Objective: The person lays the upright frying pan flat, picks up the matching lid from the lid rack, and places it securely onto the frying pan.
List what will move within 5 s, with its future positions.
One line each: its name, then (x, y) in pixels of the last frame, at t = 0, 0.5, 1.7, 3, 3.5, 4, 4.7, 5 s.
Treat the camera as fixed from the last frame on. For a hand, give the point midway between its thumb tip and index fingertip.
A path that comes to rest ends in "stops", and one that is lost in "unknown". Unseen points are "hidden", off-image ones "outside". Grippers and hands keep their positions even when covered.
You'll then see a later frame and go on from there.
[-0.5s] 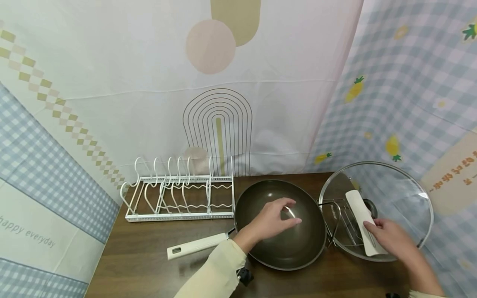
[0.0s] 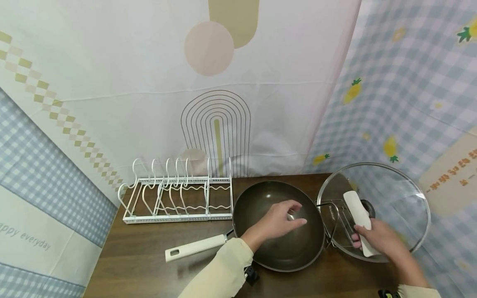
glass lid with white handle: (373, 212) (373, 211) (374, 212) (373, 212) (372, 212) (379, 212) (384, 206) (390, 204)
left hand: (306, 214) (319, 213) (337, 206) stops
right hand: (356, 227) (356, 225) (356, 227) (357, 227) (357, 227) (361, 227) (366, 223) (371, 222)

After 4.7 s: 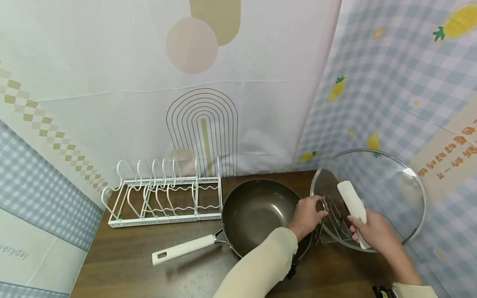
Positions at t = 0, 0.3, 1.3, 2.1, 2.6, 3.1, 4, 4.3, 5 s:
glass lid with white handle: (368, 200) (374, 199) (396, 183) (389, 177) (370, 178) (351, 182) (321, 188) (314, 188) (301, 195)
left hand: (326, 204) (326, 203) (316, 196) (304, 183) (285, 180) (266, 186) (239, 197) (229, 207) (216, 231)
right hand: (352, 218) (357, 217) (374, 207) (371, 201) (361, 200) (348, 202) (324, 198) (320, 201) (307, 207)

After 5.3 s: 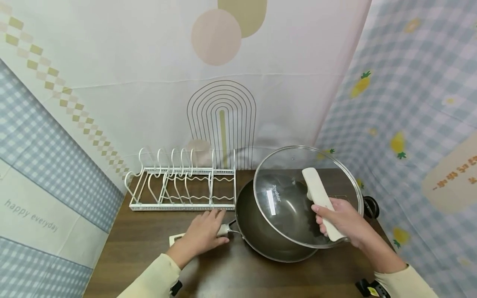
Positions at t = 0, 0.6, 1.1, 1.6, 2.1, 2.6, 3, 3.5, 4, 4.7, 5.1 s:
glass lid with white handle: (309, 197) (298, 205) (291, 209) (288, 212) (286, 214) (286, 216) (286, 218) (284, 217) stops
right hand: (313, 207) (303, 215) (297, 219) (293, 222) (291, 224) (290, 225) stops

